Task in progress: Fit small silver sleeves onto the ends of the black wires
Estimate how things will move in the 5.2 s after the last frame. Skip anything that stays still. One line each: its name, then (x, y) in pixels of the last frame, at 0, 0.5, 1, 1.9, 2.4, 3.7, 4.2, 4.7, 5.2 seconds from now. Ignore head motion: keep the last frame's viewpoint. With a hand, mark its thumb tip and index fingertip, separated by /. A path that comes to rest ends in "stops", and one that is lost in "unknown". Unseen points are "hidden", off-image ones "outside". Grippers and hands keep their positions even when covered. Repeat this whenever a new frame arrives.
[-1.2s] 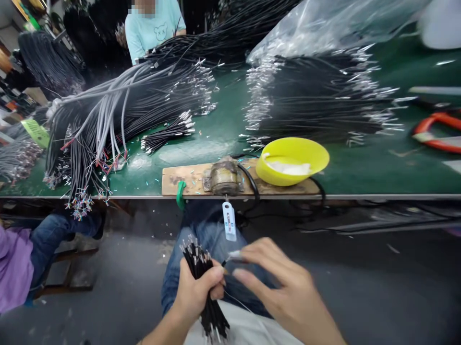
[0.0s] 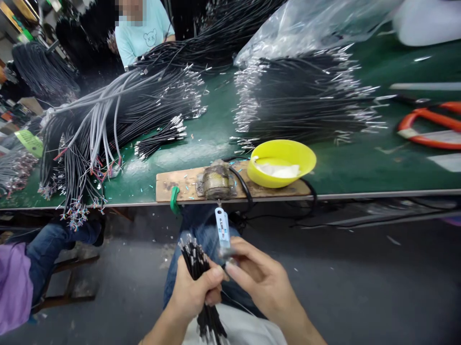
bundle of short black wires: (203, 290) (201, 279) (189, 262) (199, 275) (211, 296) (207, 294) (202, 280) (202, 277) (199, 274)
left hand: (219, 266)/(217, 278) (222, 264)/(221, 272) (221, 261)/(219, 262) (227, 268)/(226, 271) (241, 289)/(224, 289) (225, 265)/(217, 278) (217, 257)/(216, 269) (220, 257)/(213, 268) (219, 254)/(208, 259)
right hand: (228, 261)/(221, 260) (226, 254)/(225, 265) (219, 209)/(219, 231) (239, 256)/(240, 262) (221, 268)/(221, 270) (223, 254)/(231, 281) (222, 252)/(221, 259) (225, 250)/(225, 259) (228, 252)/(228, 239)

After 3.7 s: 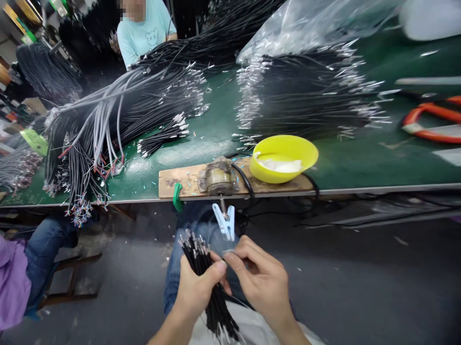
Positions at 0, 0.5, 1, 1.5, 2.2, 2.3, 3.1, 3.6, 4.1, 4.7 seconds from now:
bundle of short black wires: (209, 286) (204, 273) (205, 270) (201, 268) (204, 258) (202, 258) (198, 254) (202, 254) (203, 269) (216, 295)
left hand: (227, 258)/(219, 271) (220, 250)/(219, 263) (223, 250)/(215, 262) (221, 248)/(210, 253) (235, 257)/(226, 265) (236, 260)/(227, 265) (226, 246)/(216, 249) (230, 244)/(220, 249) (230, 265)/(226, 259) (249, 308)/(233, 280)
right hand: (225, 248)/(233, 274) (224, 245)/(224, 252) (227, 243)/(227, 253) (230, 246)/(231, 233) (236, 245)/(232, 257) (231, 231)/(230, 244) (232, 201)/(211, 212) (231, 200)/(209, 218) (233, 238)/(231, 252) (214, 275)/(219, 279)

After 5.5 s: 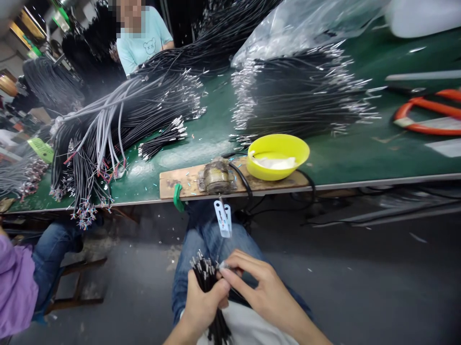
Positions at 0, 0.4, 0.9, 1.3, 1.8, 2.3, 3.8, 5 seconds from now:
bundle of short black wires: (211, 295) (209, 293) (209, 288) (213, 283) (211, 267) (202, 256) (203, 274) (206, 276)
left hand: (225, 274)/(218, 279) (222, 267)/(212, 269) (225, 263)/(213, 269) (223, 258)/(220, 268) (227, 249)/(216, 260) (233, 252)/(220, 252) (216, 258)/(211, 267) (219, 252)/(210, 259)
right hand: (222, 265)/(226, 280) (225, 257)/(229, 279) (220, 258)/(222, 266) (228, 250)/(219, 258) (229, 236)/(229, 248) (225, 219)/(227, 230) (220, 255)/(221, 260) (228, 247)/(235, 266)

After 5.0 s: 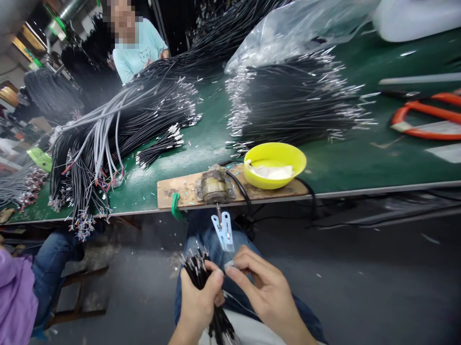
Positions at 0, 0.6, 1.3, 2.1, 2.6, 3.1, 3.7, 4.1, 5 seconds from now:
bundle of short black wires: (207, 292) (210, 298) (211, 299) (208, 298) (210, 305) (212, 308) (211, 305) (208, 305) (195, 272)
left hand: (219, 267)/(211, 272) (219, 278)/(216, 282) (221, 277)/(214, 277) (217, 272)/(211, 279) (220, 274)/(214, 283) (224, 277)/(217, 288) (219, 273)/(213, 281) (220, 277)/(214, 281) (221, 263)/(213, 264)
right hand: (228, 261)/(237, 282) (235, 272)/(231, 284) (225, 264)/(226, 272) (229, 264)/(228, 254) (233, 271)/(232, 269) (233, 272)/(235, 263) (230, 269)/(225, 267) (225, 274)/(232, 289) (224, 217)/(208, 228)

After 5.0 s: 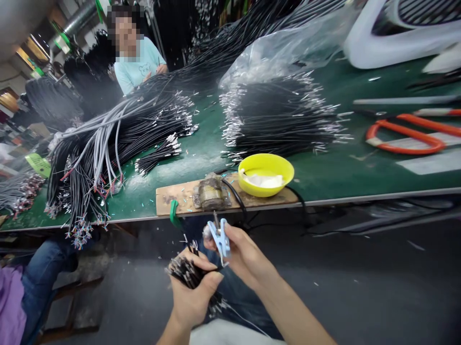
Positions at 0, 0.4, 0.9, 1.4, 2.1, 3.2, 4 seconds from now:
bundle of short black wires: (194, 280) (199, 271) (199, 281) (209, 308) (211, 315) (210, 303) (200, 278)
left hand: (220, 270)/(213, 271) (226, 262)/(219, 267) (221, 272)/(214, 275) (217, 279)/(212, 286) (218, 283)/(212, 289) (225, 285)/(216, 284) (227, 269)/(219, 272)
right hand: (222, 224)/(207, 235) (222, 222)/(208, 232) (229, 240)/(225, 259) (224, 274)/(224, 282) (222, 274)/(225, 284) (232, 242)/(227, 254) (225, 221)/(210, 243)

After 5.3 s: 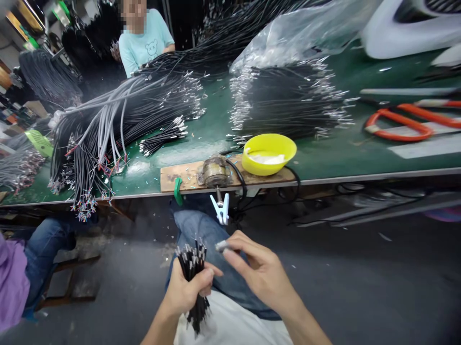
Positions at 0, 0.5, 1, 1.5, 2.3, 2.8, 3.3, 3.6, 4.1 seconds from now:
bundle of short black wires: (194, 285) (196, 276) (204, 260) (201, 250) (198, 237) (200, 248) (202, 258) stops
left hand: (216, 270)/(214, 273) (213, 260)/(204, 257) (217, 241)/(211, 246) (220, 237)/(216, 241) (224, 227)/(218, 232) (224, 239)/(217, 237) (218, 243)/(212, 245) (216, 239)/(212, 247) (219, 242)/(214, 255)
right hand: (218, 249)/(217, 257) (219, 245)/(220, 263) (221, 233)/(221, 241) (226, 230)/(225, 237) (221, 193)/(209, 204) (233, 215)/(230, 230) (219, 231)/(222, 246) (219, 234)/(227, 249) (227, 237)/(229, 253)

